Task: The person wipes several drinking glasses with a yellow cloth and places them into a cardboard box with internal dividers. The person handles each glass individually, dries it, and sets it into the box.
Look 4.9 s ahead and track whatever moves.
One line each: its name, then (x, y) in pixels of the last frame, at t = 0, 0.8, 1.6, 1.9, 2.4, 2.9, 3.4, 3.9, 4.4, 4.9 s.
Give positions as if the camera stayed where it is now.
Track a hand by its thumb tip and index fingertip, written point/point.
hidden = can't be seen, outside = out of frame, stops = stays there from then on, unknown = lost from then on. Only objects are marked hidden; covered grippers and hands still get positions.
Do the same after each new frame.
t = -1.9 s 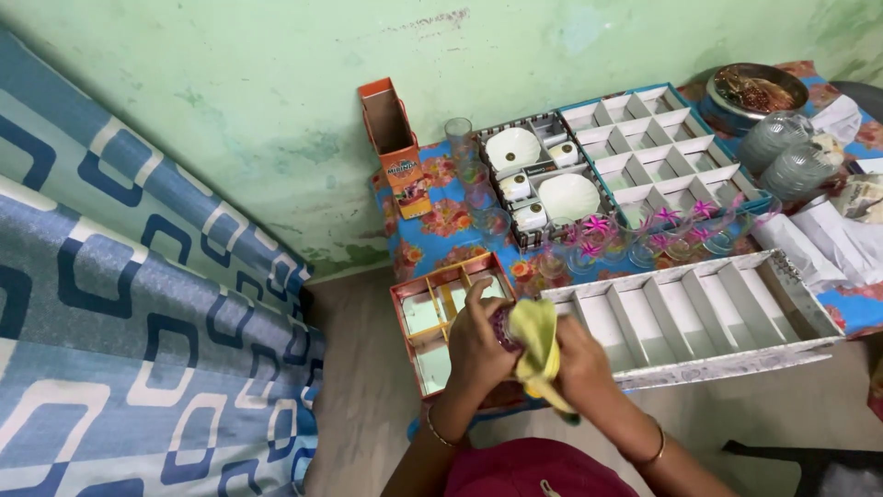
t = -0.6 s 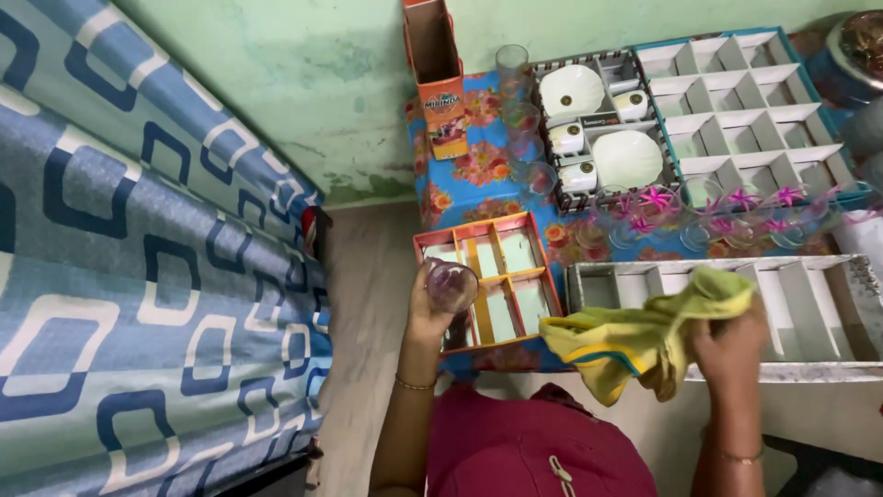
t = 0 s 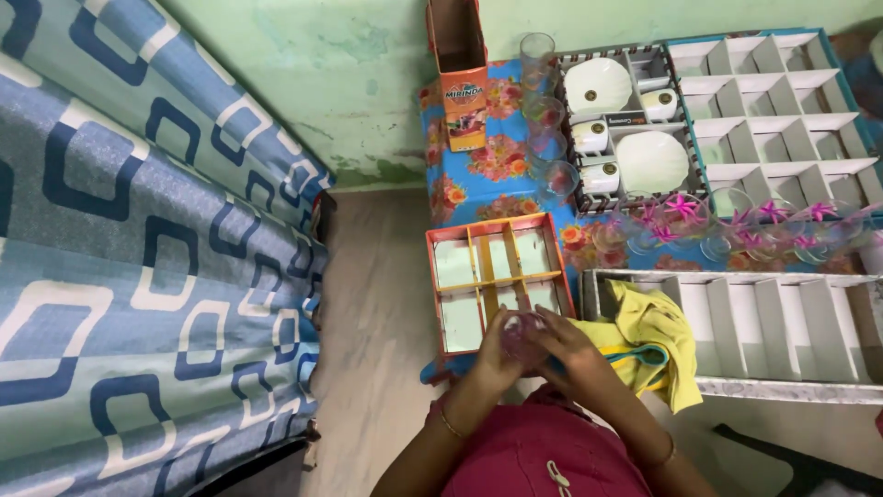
yellow cloth: (646, 345) (646, 345) (646, 345) (646, 345) (646, 345) (630, 342) (661, 335) (630, 337) (710, 299) (617, 273)
purple-tinted drinking glass: (521, 337) (500, 255) (506, 237) (502, 236) (505, 243) stops
teal-tinted drinking glass: (555, 178) (555, 178) (555, 178) (555, 178) (555, 178) (555, 178) (581, 164) (559, 171) (589, 273) (641, 238)
left hand: (500, 309)/(527, 316) (497, 278)/(488, 247) (509, 269)/(491, 217) (509, 270)/(489, 216) (512, 274)/(495, 221) (523, 254)/(514, 216) (602, 190)/(593, 161) (572, 187)/(567, 189) (543, 283)/(585, 265) (578, 265)/(626, 263)
right hand: (537, 366)/(531, 328) (499, 254)/(522, 233) (490, 239)/(527, 213) (495, 241)/(511, 212) (549, 251)/(550, 238) (652, 316)/(686, 280) (718, 319)/(720, 315) (670, 344)/(661, 328) (723, 308)/(735, 280) (594, 303)/(599, 279)

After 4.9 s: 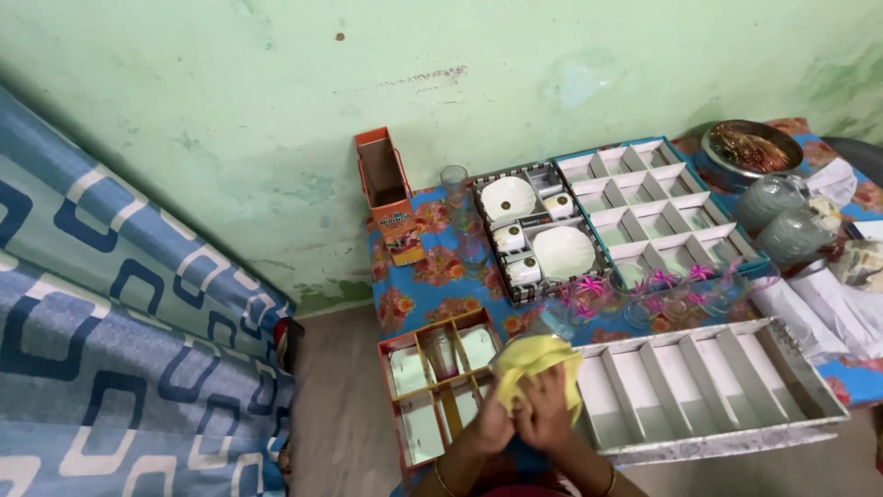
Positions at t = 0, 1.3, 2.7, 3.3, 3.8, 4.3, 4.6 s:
yellow cloth: (535, 367) (525, 404) (515, 445) (551, 403) (524, 391) (550, 418) (515, 381)
teal-tinted drinking glass: (548, 331) (487, 393) (505, 356) (502, 405) (485, 399) (519, 400) (488, 368)
left hand: (494, 366)/(539, 357) (510, 421)/(518, 393) (471, 395)/(510, 345) (488, 440)/(516, 406) (532, 464)/(530, 389) (488, 393)/(528, 399) (515, 411)/(513, 362)
right hand: (519, 401)/(519, 376) (531, 344)/(531, 341) (524, 403)/(509, 384) (570, 381)/(539, 348) (502, 411)/(521, 354) (548, 455)/(521, 400) (518, 366)/(514, 345)

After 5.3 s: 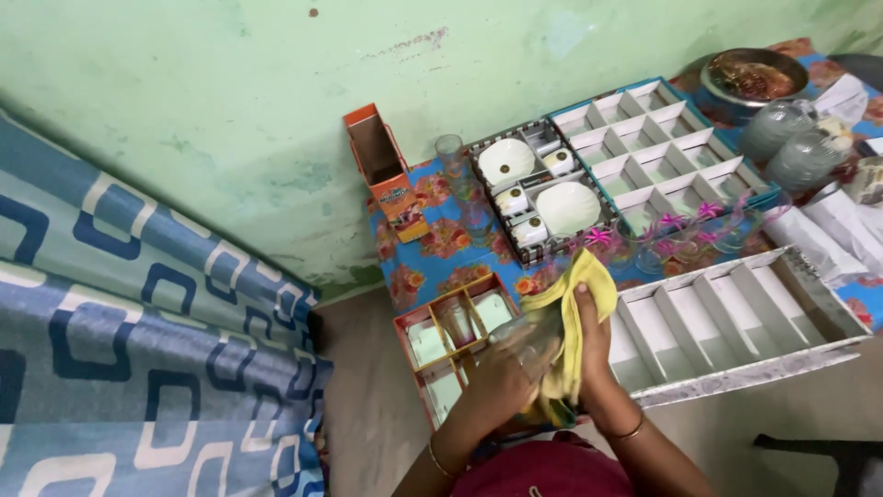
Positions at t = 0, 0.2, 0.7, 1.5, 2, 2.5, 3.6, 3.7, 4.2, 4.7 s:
yellow cloth: (573, 324) (564, 337) (530, 327) (534, 340) (524, 327) (505, 340) (538, 327) (549, 343) (516, 345) (520, 361)
teal-tinted drinking glass: (526, 338) (519, 343) (492, 341) (498, 344) (471, 328) (479, 322) hidden hidden hidden (488, 341)
left hand: (551, 362)/(557, 318) (539, 378)/(547, 339) (503, 343)/(515, 334) (547, 366)/(518, 355) (498, 315)/(502, 328) (491, 315)/(514, 329) (567, 342)/(547, 343) (590, 365)/(557, 369) (500, 324)/(529, 324) (521, 367)/(505, 370)
right hand: (584, 288)/(569, 282) (558, 297)/(546, 294) (522, 295)/(515, 285) (522, 302)/(510, 301) (476, 359)/(497, 309) (504, 361)/(484, 315) (542, 368)/(538, 320) (555, 382)/(530, 321) (525, 358)/(513, 329) (508, 377)/(490, 320)

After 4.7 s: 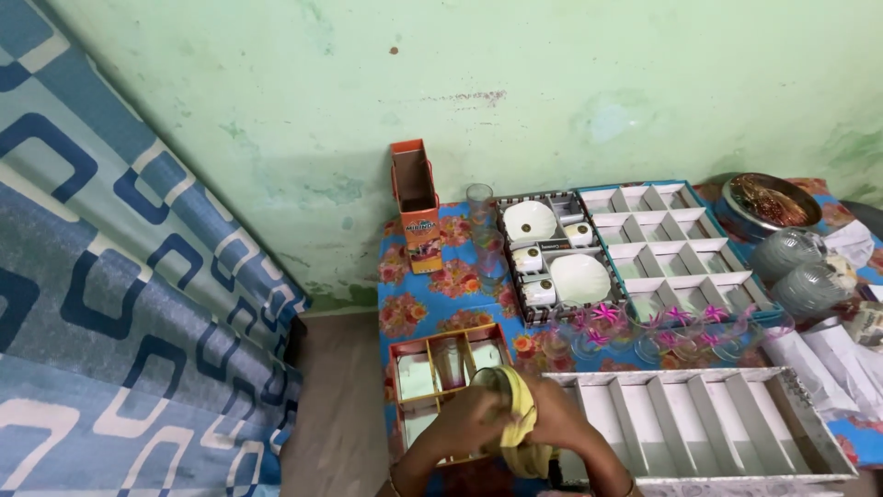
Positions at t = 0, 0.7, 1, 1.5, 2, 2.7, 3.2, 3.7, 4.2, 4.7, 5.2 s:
yellow cloth: (520, 418) (536, 435) (498, 391) (530, 436) (499, 390) (519, 400) (524, 400) (523, 392) (522, 401) (535, 451) (538, 406)
teal-tinted drinking glass: (493, 389) (507, 409) (479, 380) (500, 394) (495, 378) (490, 358) (496, 356) (482, 365) (470, 352) (495, 389) (506, 404)
left hand: (522, 425)/(503, 424) (540, 458)/(515, 434) (480, 353)/(504, 361) (524, 438)/(504, 427) (512, 369)/(504, 394) (489, 361)/(494, 357) (505, 373)/(509, 366) (506, 382)/(505, 378) (461, 336)/(482, 349) (526, 448)/(510, 420) (485, 357)/(494, 379)
right hand: (505, 431)/(498, 368) (529, 464)/(493, 389) (502, 404)/(495, 357) (511, 445)/(485, 389) (486, 416)/(493, 381) (509, 393)/(529, 354) (513, 394)/(515, 370) (516, 407)/(531, 341) (525, 384)/(531, 361) (504, 433)/(498, 364) (497, 388)/(498, 353)

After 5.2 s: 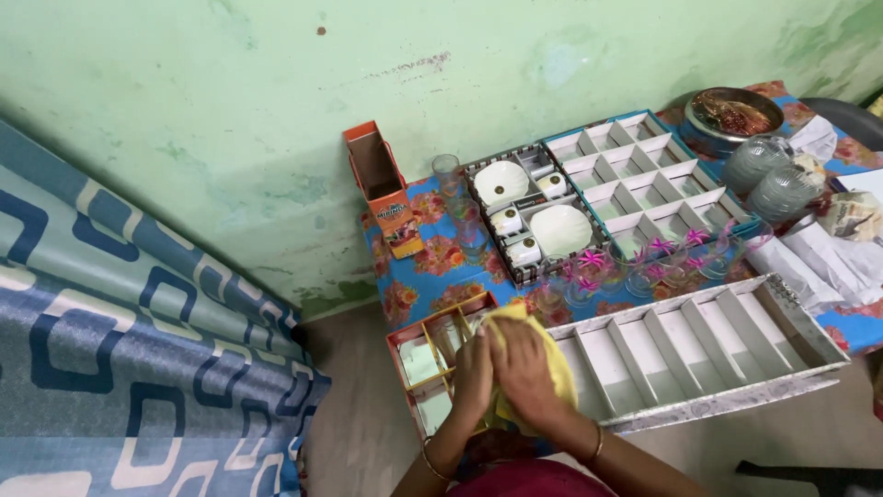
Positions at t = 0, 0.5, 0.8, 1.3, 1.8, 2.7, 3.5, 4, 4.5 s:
yellow cloth: (541, 366) (528, 375) (516, 387) (518, 400) (523, 418) (525, 390) (528, 381) (553, 387) (527, 393)
teal-tinted drinking glass: (509, 372) (523, 384) (492, 353) (496, 350) (496, 340) (503, 339) (512, 322) (535, 322) (528, 319)
left hand: (481, 330)/(494, 350) (514, 354)/(519, 374) (476, 324)/(490, 345) (494, 349)/(487, 371) (537, 365)/(499, 314) (504, 344)/(517, 311) (512, 328)/(525, 284) (549, 318)/(543, 293) (540, 304)/(538, 299)
right hand: (498, 358)/(492, 324) (511, 350)/(497, 318) (515, 386)/(503, 324) (522, 395)/(495, 336) (511, 389)/(501, 340) (545, 390)/(521, 347) (547, 376)/(524, 318) (520, 341)/(509, 322) (524, 345)/(513, 321)

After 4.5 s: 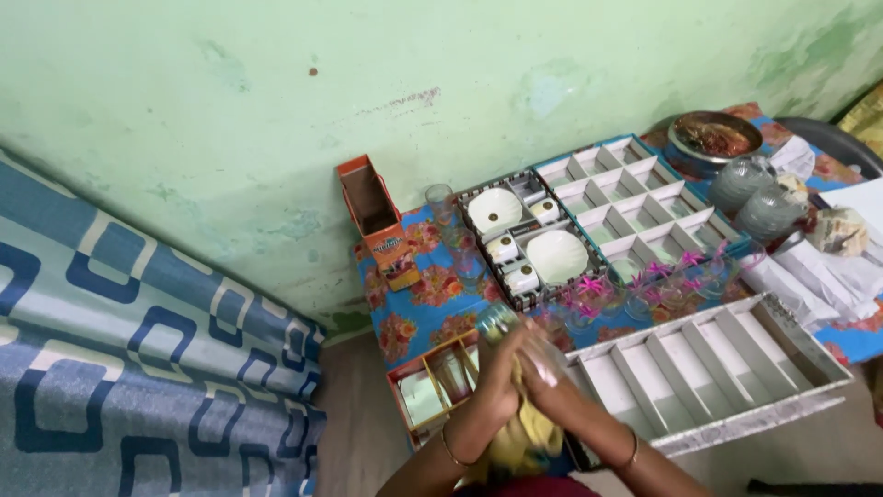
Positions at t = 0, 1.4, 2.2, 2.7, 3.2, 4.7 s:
yellow cloth: (524, 421) (520, 422) (514, 419) (522, 404) (531, 403) (530, 398)
teal-tinted drinking glass: (520, 345) (513, 338) (471, 350) (480, 354) (485, 345) (491, 343)
left hand: (531, 331)/(529, 324) (509, 330)/(531, 318) (456, 330)/(463, 319) (488, 329)/(493, 333) (485, 318)/(496, 329) (501, 350)/(494, 306)
right hand: (519, 370)/(506, 346) (511, 349)/(495, 336) (515, 396)/(506, 384) (505, 385)/(504, 378) (513, 386)/(506, 378) (536, 355)/(540, 339)

